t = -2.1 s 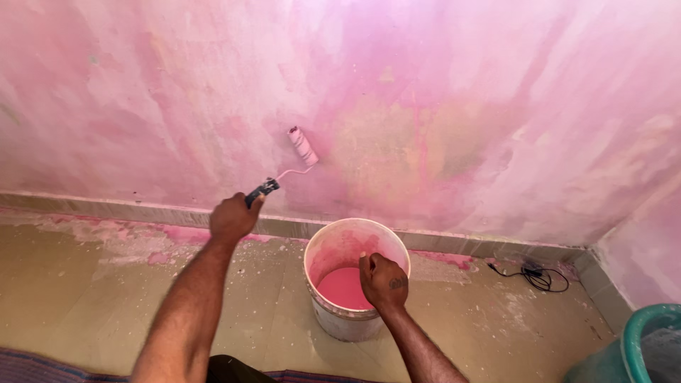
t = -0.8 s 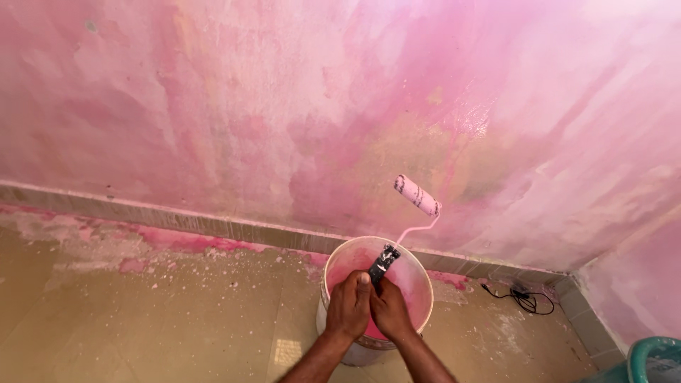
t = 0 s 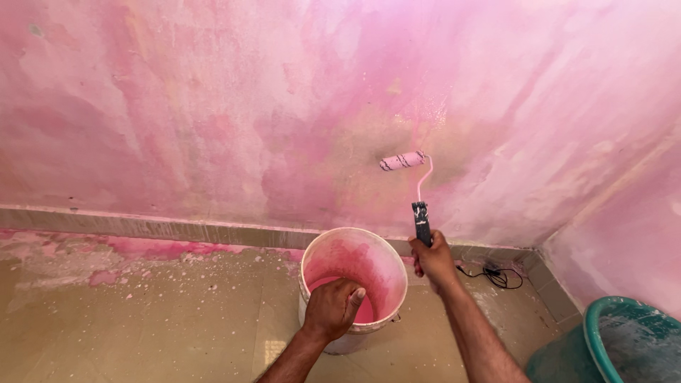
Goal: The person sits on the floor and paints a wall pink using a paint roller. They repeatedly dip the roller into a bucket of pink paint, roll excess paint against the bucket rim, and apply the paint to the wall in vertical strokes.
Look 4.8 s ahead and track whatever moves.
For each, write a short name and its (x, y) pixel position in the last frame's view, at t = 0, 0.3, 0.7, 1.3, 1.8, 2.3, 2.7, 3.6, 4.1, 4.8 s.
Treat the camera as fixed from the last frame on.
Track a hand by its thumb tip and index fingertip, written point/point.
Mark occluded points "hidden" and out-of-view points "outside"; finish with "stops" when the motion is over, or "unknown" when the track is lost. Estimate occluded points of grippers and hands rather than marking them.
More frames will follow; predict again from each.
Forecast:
small pink paint roller with black handle: (420, 209) (399, 171) (336, 116) (424, 174) (416, 194) (342, 44) (380, 75) (410, 170) (437, 6) (355, 151)
right hand: (409, 237)/(417, 238) (405, 197)/(411, 189) (352, 141)/(366, 129) (433, 198)/(445, 188) (414, 216)/(421, 214) (350, 81)/(364, 71) (382, 109)/(395, 103) (410, 194)/(411, 194) (430, 43)/(422, 49) (345, 172)/(343, 184)

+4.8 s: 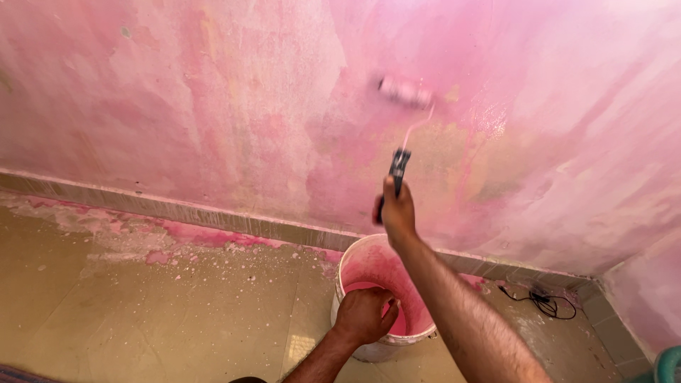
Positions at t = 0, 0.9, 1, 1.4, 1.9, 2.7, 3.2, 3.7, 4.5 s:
small pink paint roller with black handle: (401, 156) (530, 221) (542, 226) (569, 212) (459, 155) (525, 245) (531, 204) (450, 112) (490, 144)
right hand: (389, 177)/(386, 189) (538, 243)/(555, 243) (552, 248)/(570, 248) (573, 238)/(593, 238) (463, 179)/(475, 178) (526, 265)/(542, 273) (527, 225)/(528, 242) (454, 140)/(463, 150) (493, 167)/(507, 177)

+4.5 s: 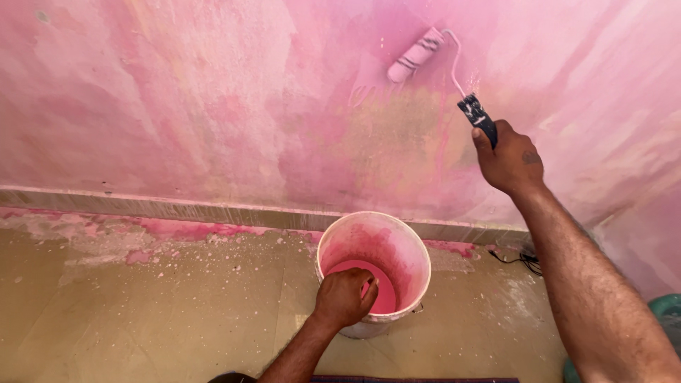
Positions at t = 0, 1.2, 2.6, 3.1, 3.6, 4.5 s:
small pink paint roller with black handle: (469, 105) (386, 161) (505, 208) (419, 191) (401, 161) (376, 132)
right hand: (474, 131)/(490, 140) (403, 175)/(416, 169) (521, 227)/(535, 227) (434, 208)/(446, 204) (418, 178)/(433, 174) (388, 154)/(405, 154)

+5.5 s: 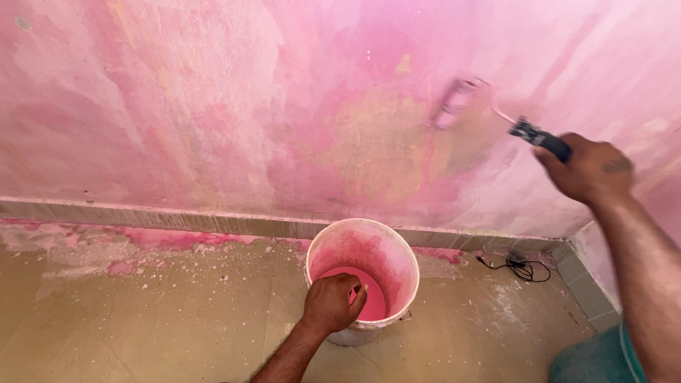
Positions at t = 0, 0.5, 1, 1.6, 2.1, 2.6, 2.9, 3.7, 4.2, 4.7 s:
small pink paint roller with black handle: (521, 129) (363, 113) (527, 185) (370, 179) (385, 194) (448, 229) (375, 220) (289, 206) (278, 226) (351, 214)
left hand: (364, 288)/(355, 293) (365, 290)/(355, 296) (363, 288)/(354, 294) (369, 290)/(359, 296) (366, 292)/(357, 296) (359, 289)/(350, 292) (358, 262)/(353, 265) (272, 223)/(265, 212) (264, 239)/(258, 227) (333, 218)/(331, 208)
right hand: (536, 153)/(556, 152) (374, 139)/(392, 143) (533, 206)/(555, 206) (383, 196)/(397, 192) (398, 208)/(410, 204) (451, 253)/(460, 260) (373, 253)/(382, 235) (350, 268)/(364, 241) (358, 279)/(369, 257) (361, 286)/(371, 296)

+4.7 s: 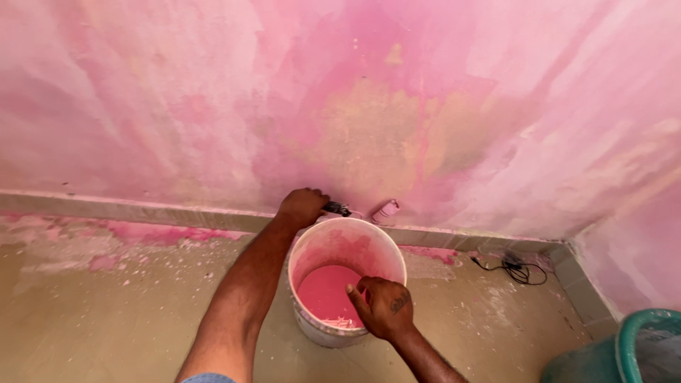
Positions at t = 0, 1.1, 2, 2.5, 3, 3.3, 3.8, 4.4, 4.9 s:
small pink paint roller with black handle: (344, 211) (261, 202) (304, 188) (396, 169) (314, 167) (252, 181) (259, 137) outside (266, 195)
left hand: (325, 214)/(324, 203) (243, 215)/(238, 206) (288, 201)/(281, 195) (377, 182)/(368, 174) (296, 181)/(289, 173) (241, 199)/(234, 199) (259, 162)/(261, 162) (299, 31)/(285, 38) (267, 213)/(262, 217)
right hand: (349, 287)/(360, 296) (351, 280)/(368, 293) (348, 275)/(366, 290) (337, 277)/(357, 291) (338, 275)/(357, 288) (344, 273)/(363, 287) (345, 274)/(364, 289) (338, 275)/(358, 290) (349, 277)/(366, 291)

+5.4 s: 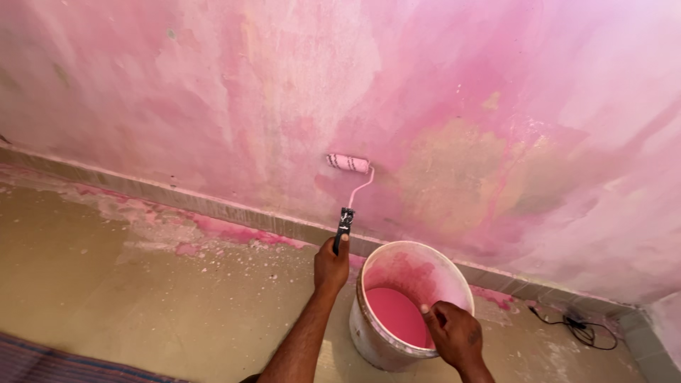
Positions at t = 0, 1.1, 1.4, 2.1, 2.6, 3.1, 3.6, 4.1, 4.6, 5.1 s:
small pink paint roller with black handle: (347, 215) (346, 236) (350, 220) (421, 253) (427, 266) (424, 265) (425, 264) (420, 259) (425, 253) (466, 272)
left hand: (346, 235)/(344, 245) (349, 251)/(349, 267) (349, 241)/(346, 251) (396, 281)/(399, 263) (404, 287)/(396, 266) (405, 288)/(392, 265) (405, 287)/(392, 264) (404, 284)/(398, 270) (399, 288)/(401, 273) (380, 275)/(365, 250)
right hand: (423, 307)/(433, 321) (421, 303)/(433, 322) (420, 304)/(432, 323) (398, 288)/(397, 282) (392, 294)/(391, 294) (391, 292)/(389, 296) (391, 292)/(391, 296) (389, 292)/(390, 293) (400, 281)/(401, 287) (460, 308)/(473, 292)

